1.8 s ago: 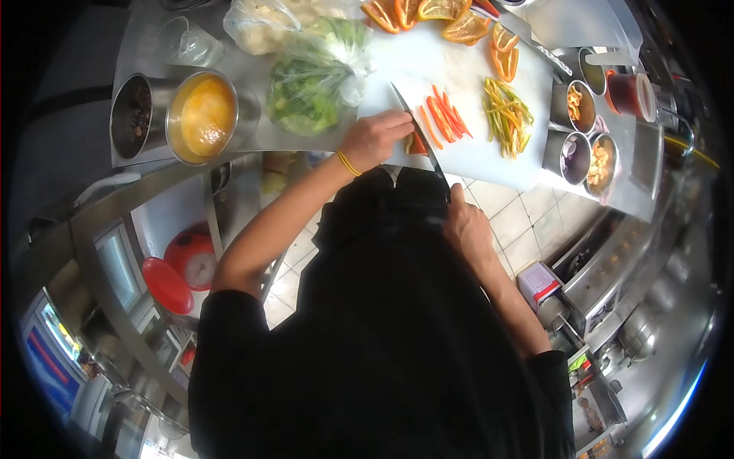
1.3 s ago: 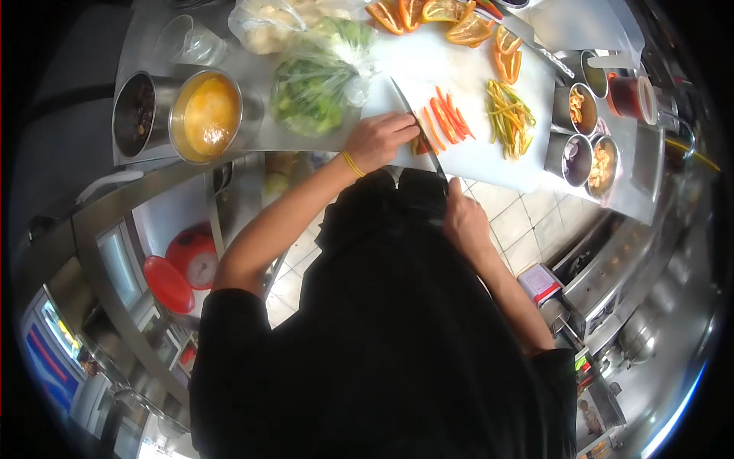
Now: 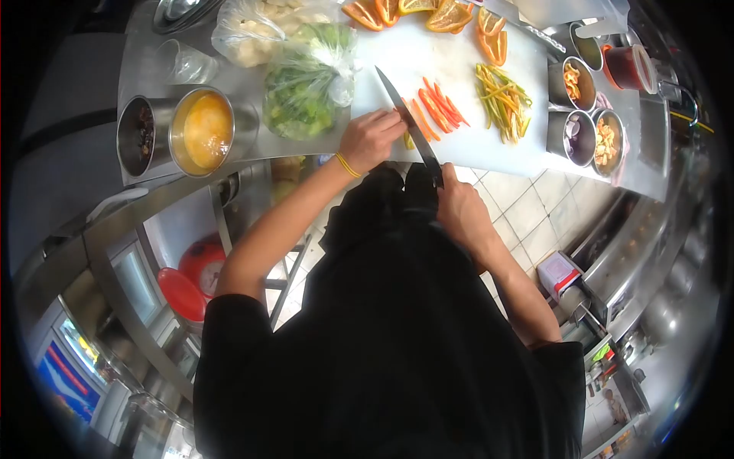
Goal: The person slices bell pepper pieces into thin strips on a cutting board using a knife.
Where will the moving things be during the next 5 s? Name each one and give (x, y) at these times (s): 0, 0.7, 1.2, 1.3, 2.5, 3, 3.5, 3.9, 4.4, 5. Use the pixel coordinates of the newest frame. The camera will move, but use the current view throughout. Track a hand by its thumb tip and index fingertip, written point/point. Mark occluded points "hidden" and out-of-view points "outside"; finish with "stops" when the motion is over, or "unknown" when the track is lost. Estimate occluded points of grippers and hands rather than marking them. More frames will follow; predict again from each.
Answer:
chef's knife with dark blade: (415, 132) (475, 100) (507, 108) (510, 118) (489, 145) (449, 112) (446, 126) (447, 129) (447, 135) (437, 121)
yellow-orange bell pepper piece: (442, 15) (442, 15) (442, 15) (442, 15) (442, 8) (424, 124) (433, 127) stops
bunch of red pepper strips: (438, 109) (485, 99) (509, 92) (502, 89) (485, 92) stops
left hand: (390, 130)/(403, 124) (406, 129)/(416, 128) (519, 139)/(528, 130) (513, 134)/(521, 124) (445, 28)/(444, 18) (399, 130)/(419, 128) (410, 128)/(427, 128) stops
right hand: (445, 194)/(448, 180) (487, 154)/(493, 140) (519, 165)/(533, 147) (519, 167)/(532, 150) (519, 192)/(522, 186) (482, 168)/(483, 160) (469, 196)/(472, 181) (469, 195)/(475, 174) (472, 203)/(475, 190) (464, 179)/(469, 168)

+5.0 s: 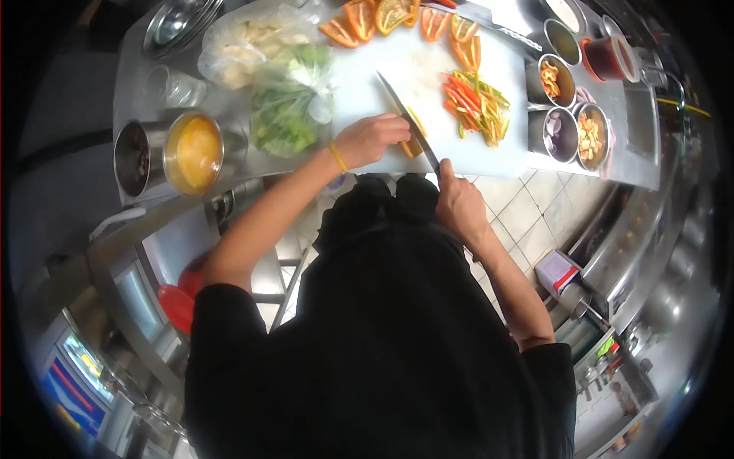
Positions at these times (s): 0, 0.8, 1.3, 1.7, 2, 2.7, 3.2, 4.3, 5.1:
chef's knife with dark blade: (415, 131) (439, 123) (420, 126) (417, 123) (425, 142) (416, 127) (416, 137) (481, 139) (480, 150)
left hand: (390, 139)/(404, 139) (385, 138)/(401, 135) (395, 135)/(412, 134) (393, 140)/(407, 138) (394, 139)/(407, 134) (396, 139)/(407, 133) (396, 137)/(406, 132) (452, 125)/(460, 122) (495, 61)/(479, 58)
right hand: (445, 185)/(449, 175) (463, 181)/(464, 167) (454, 191)/(453, 174) (447, 172)/(450, 160) (457, 202)/(459, 190) (450, 190)/(448, 170) (441, 195)/(445, 183) (485, 174)/(492, 158) (503, 191)/(506, 168)

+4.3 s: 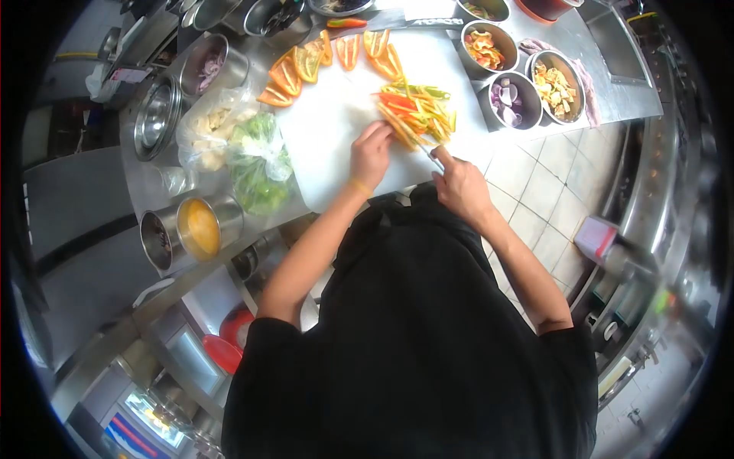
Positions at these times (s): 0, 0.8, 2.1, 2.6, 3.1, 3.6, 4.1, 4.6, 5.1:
chef's knife with dark blade: (420, 143) (414, 157) (373, 165) (360, 157) (388, 166) (381, 165) (369, 149) (368, 149) (366, 160)
orange bell pepper piece: (385, 63) (387, 64) (360, 158) (348, 153) (377, 167) (377, 168) (376, 169) stops
left hand: (390, 141)/(396, 135) (406, 62)/(393, 65) (338, 173)/(349, 164) (324, 163)/(336, 156) (352, 176)/(364, 170) (352, 176)/(363, 168) (352, 175)/(361, 168) (348, 177)/(358, 170) (347, 179)/(356, 172)
right hand: (437, 175)/(437, 157) (459, 186)/(452, 163) (435, 203)/(428, 195) (409, 187)/(400, 174) (441, 211)/(433, 194) (438, 210)/(431, 197) (423, 189)/(413, 169) (423, 193)/(412, 173) (419, 199)/(409, 181)

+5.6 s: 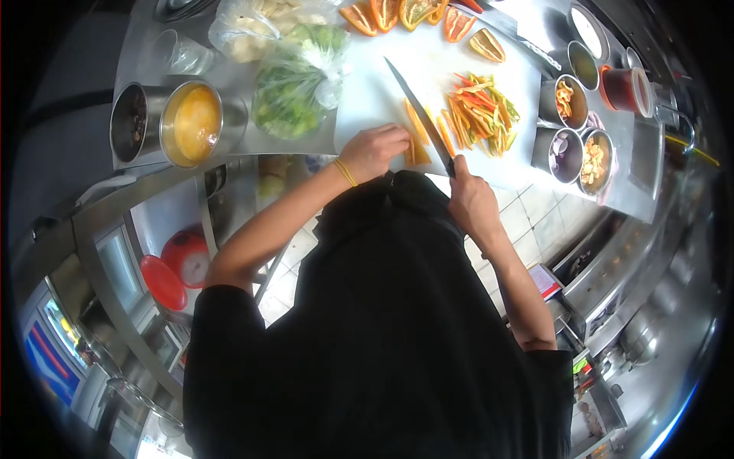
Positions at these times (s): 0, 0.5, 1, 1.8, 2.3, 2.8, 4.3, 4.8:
chef's knife with dark blade: (427, 122) (412, 128) (404, 117) (408, 126) (469, 108) (488, 121) (437, 122) (434, 127)
yellowish bell pepper wedge: (486, 46) (486, 46) (486, 46) (486, 46) (486, 46) (486, 46) (435, 142) (434, 144)
left hand: (394, 148)/(405, 145) (397, 147)/(409, 141) (399, 149)/(406, 144) (397, 147)/(406, 142) (449, 139)/(459, 139) (496, 163)/(507, 145) (418, 138)/(429, 136) (408, 138)/(428, 135)
right hand: (459, 184)/(458, 170) (450, 191)/(448, 177) (440, 178)/(440, 155) (433, 190)/(435, 167) (477, 174)/(485, 158) (504, 187)/(516, 172) (475, 179)/(474, 165) (467, 189)/(466, 173)

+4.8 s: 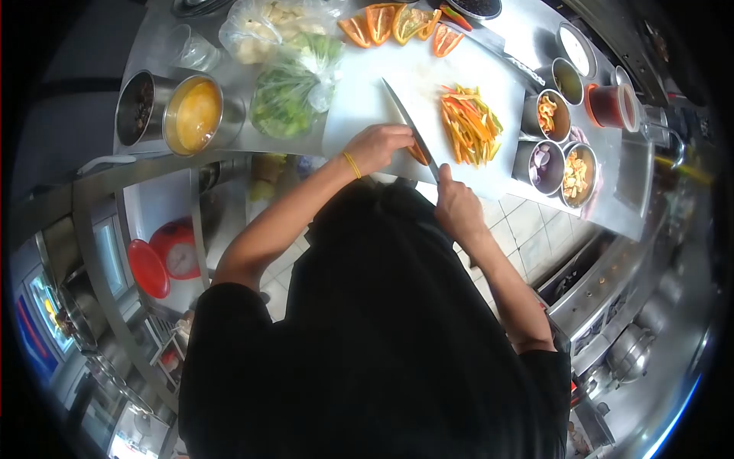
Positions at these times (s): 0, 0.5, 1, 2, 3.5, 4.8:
chef's knife with dark blade: (416, 134) (410, 128) (418, 146) (417, 154) (416, 153) (398, 132)
yellowish bell pepper wedge: (416, 150) (409, 144) (407, 141) (406, 141) (402, 137) (394, 134)
left hand: (391, 144)/(410, 142) (391, 138)/(403, 137) (387, 133)/(399, 132) (382, 138)/(396, 134) (384, 139)/(393, 134) (383, 136)/(389, 133)
right hand: (446, 194)/(446, 179) (440, 190)/(440, 174) (446, 206)/(446, 189) (446, 219)/(447, 206) (446, 220)/(446, 204) (424, 191)/(426, 177)

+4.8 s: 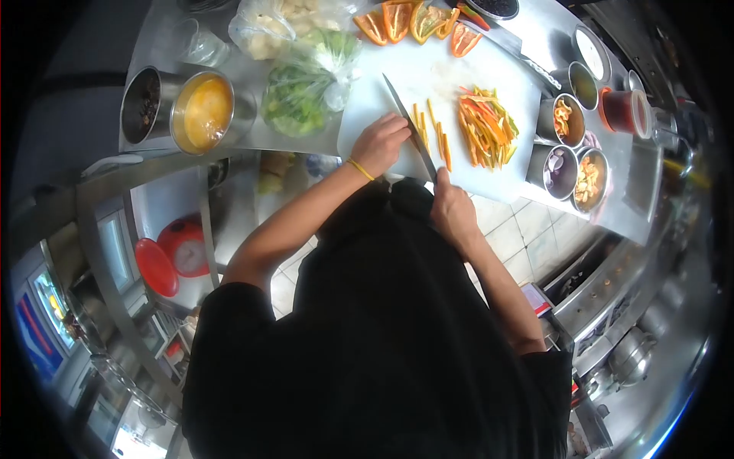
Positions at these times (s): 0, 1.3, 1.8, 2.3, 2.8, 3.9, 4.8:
chef's knife with dark blade: (415, 133) (465, 170) (490, 151) (446, 147) (440, 156) (423, 139) (407, 125)
orange bell pepper wedge: (370, 28) (380, 21) (388, 59) (400, 134) (416, 136) (411, 136) (406, 139)
left hand: (399, 138)/(406, 135) (420, 46)/(434, 44) (394, 68)/(407, 67) (383, 136)/(396, 131) (392, 132)/(407, 133) (388, 138)/(402, 137) (381, 140)/(398, 135)
right hand: (439, 194)/(442, 180) (490, 223)/(498, 206) (499, 217)/(503, 207) (470, 211)/(475, 199) (474, 222)/(471, 203) (454, 201)/(452, 180) (436, 189)/(437, 171)

